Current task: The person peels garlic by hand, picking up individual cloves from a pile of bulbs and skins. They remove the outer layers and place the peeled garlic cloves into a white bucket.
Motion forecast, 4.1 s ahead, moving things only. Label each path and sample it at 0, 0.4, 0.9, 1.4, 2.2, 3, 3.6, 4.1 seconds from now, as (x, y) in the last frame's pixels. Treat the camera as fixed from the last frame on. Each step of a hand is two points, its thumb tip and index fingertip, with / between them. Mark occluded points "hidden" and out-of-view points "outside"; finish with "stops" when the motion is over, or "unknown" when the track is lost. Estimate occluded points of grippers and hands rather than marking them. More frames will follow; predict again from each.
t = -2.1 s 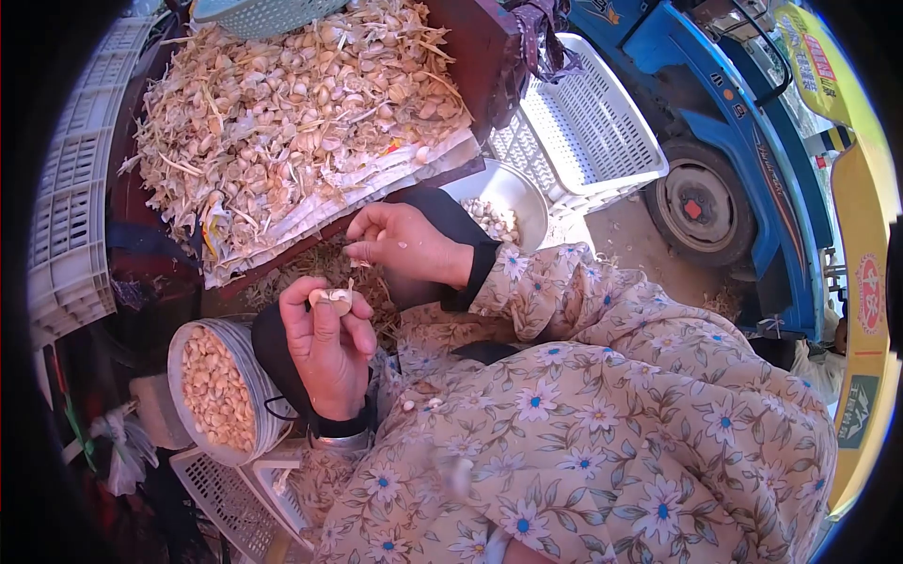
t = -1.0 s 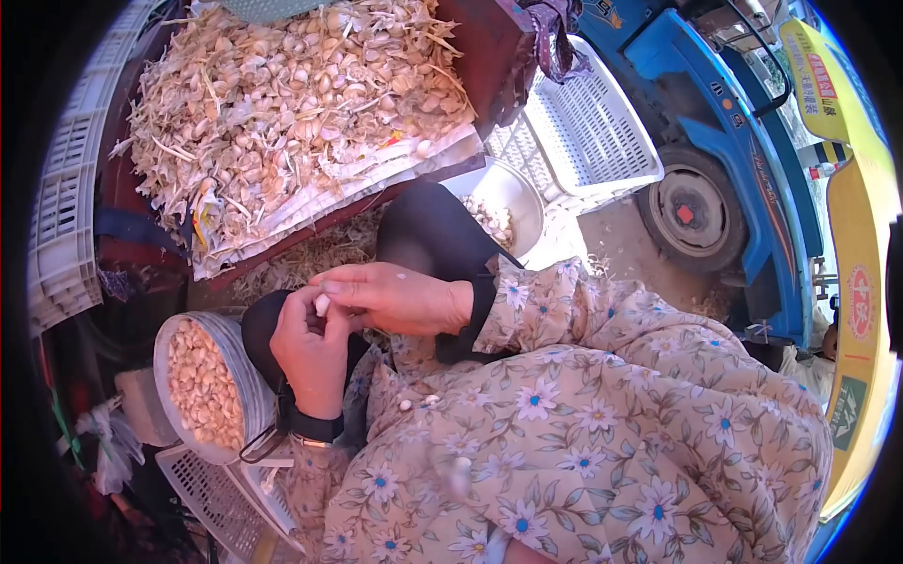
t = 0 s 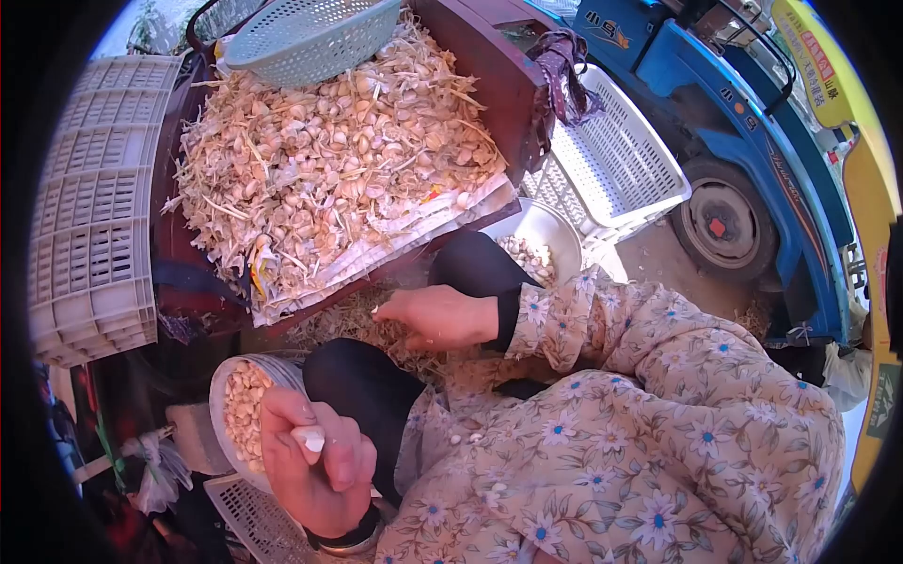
garlic clove with loose skin: hidden hidden hidden (345, 187) (331, 404) (367, 393) (381, 405) (398, 410)
left hand: (280, 441)/(300, 422) outside outside outside (332, 411)/(319, 397) (359, 402)/(358, 384) (392, 391)/(389, 377) (393, 413)/(389, 395)
right hand: (408, 339)/(390, 322) (358, 191)/(348, 181) (357, 199)/(360, 183) (334, 204)/(347, 186) (337, 410)/(327, 397) (371, 391)/(362, 385) (391, 393)/(406, 377) (388, 380)/(409, 386)

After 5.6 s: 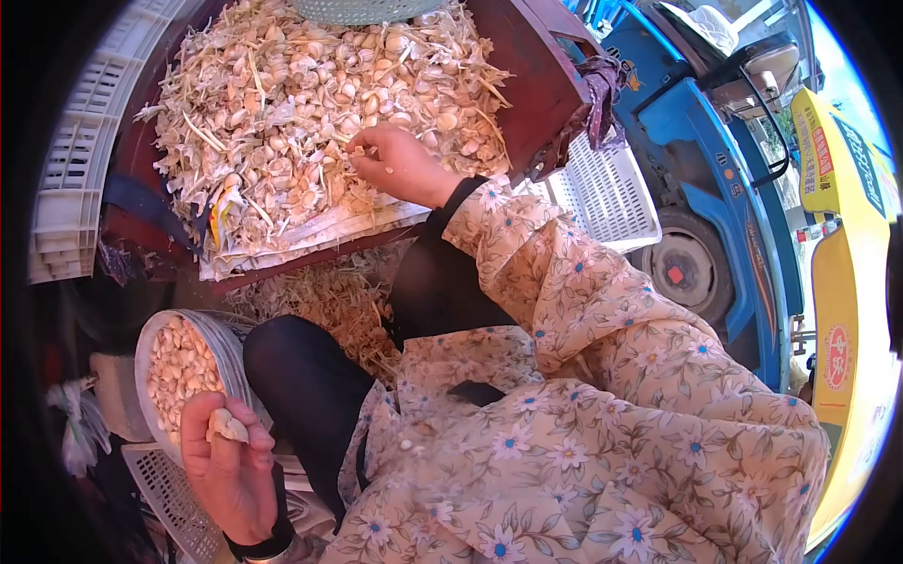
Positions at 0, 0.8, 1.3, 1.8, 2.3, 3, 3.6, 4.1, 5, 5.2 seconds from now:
round white garlic clove: hidden hidden hidden hidden hidden (351, 131) (327, 170) (337, 156) (317, 161) (326, 178)
left hand: (222, 428)/(206, 379) (305, 330)/(330, 312) (336, 325)/(337, 319) (193, 320)/(184, 300) (297, 189)/(298, 172) (279, 186)/(293, 174) (297, 190)/(292, 183) (291, 161)/(290, 158) (312, 193)/(314, 178) (267, 259)/(269, 241)
right hand: (359, 161)/(355, 150) (345, 334)/(328, 328) (381, 278)/(376, 285) (302, 194)/(296, 194) (357, 182)/(349, 165) (352, 138)/(356, 135) (322, 179)/(318, 186) (333, 162)/(326, 179) (324, 141)/(313, 148) outside/(266, 538)

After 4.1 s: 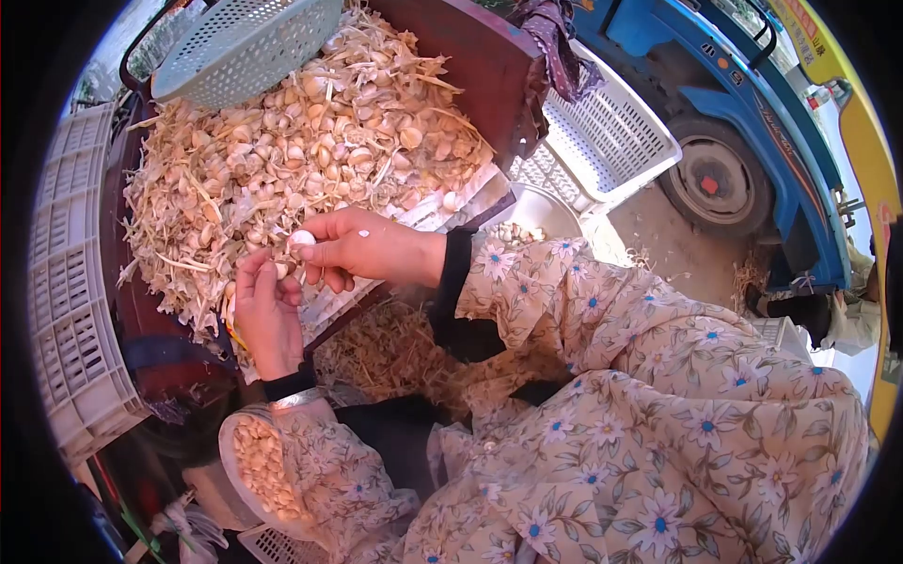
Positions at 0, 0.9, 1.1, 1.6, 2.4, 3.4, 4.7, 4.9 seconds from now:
round white garlic clove: (301, 243) (272, 282) (287, 298) (332, 342) (420, 413) (312, 478) hidden hidden
garlic clove with papery husk: hidden hidden hidden hidden hidden hidden (257, 252) (321, 263)
white garlic clove: hidden hidden hidden hidden hidden hidden (319, 170) (335, 188)
left hand: (267, 259)/(267, 254) (285, 311)/(284, 288) (278, 385)/(274, 364) (420, 421)/(424, 399) (382, 419)/(398, 371) (301, 480)/(301, 465) (256, 260)/(257, 255) (315, 269)/(313, 257)
right hand: (300, 252)/(302, 269) (264, 265)/(264, 268) outside unknown

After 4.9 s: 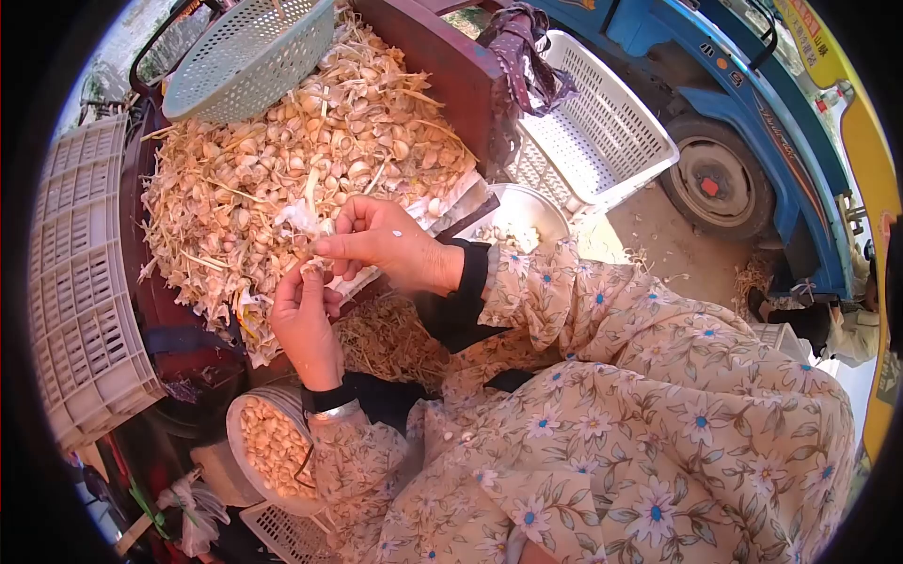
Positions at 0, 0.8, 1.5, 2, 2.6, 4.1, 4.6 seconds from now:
garlic clove with papery husk: (313, 266) (364, 378) (359, 447) (357, 525) hidden hidden hidden
white garlic clove: (324, 202) (383, 269) (346, 336) (341, 335) (388, 397) (351, 313) (314, 390)
left hand: (309, 271)/(309, 260) (365, 379)/(359, 359) outside (367, 520)/(356, 490) (383, 405)/(380, 380) (354, 320)/(342, 290) (298, 397)/(315, 370)
right hand: (326, 251)/(345, 236) (373, 290)/(397, 279) (359, 356)/(369, 337) (356, 359)/(368, 343) (411, 411)/(419, 392) (360, 313)/(367, 334) (361, 286)/(351, 283)

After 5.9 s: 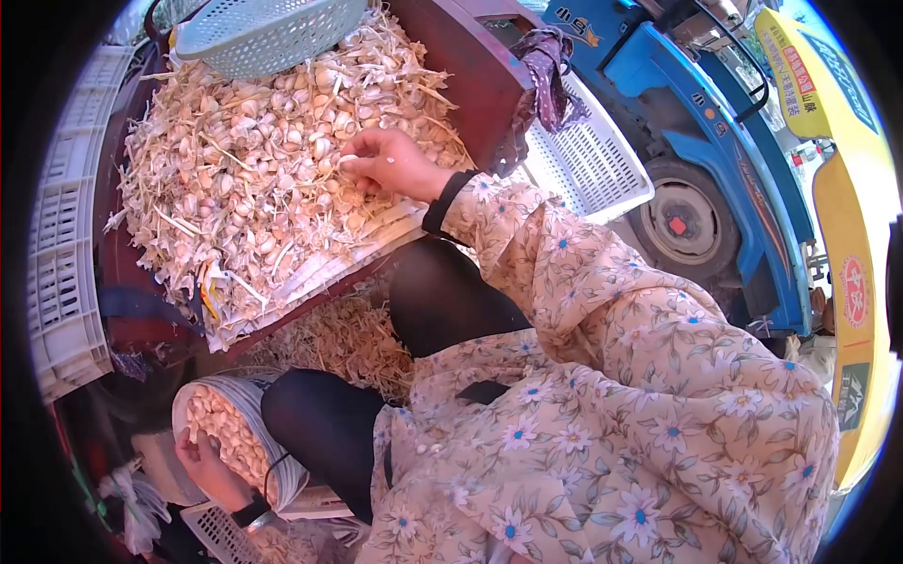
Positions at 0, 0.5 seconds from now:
pinkish garlic clove: (347, 161) (309, 252)
left hand: (197, 435)/(188, 428) (288, 309)/(274, 279)
right hand: (345, 165)/(347, 163) (315, 243)/(312, 244)

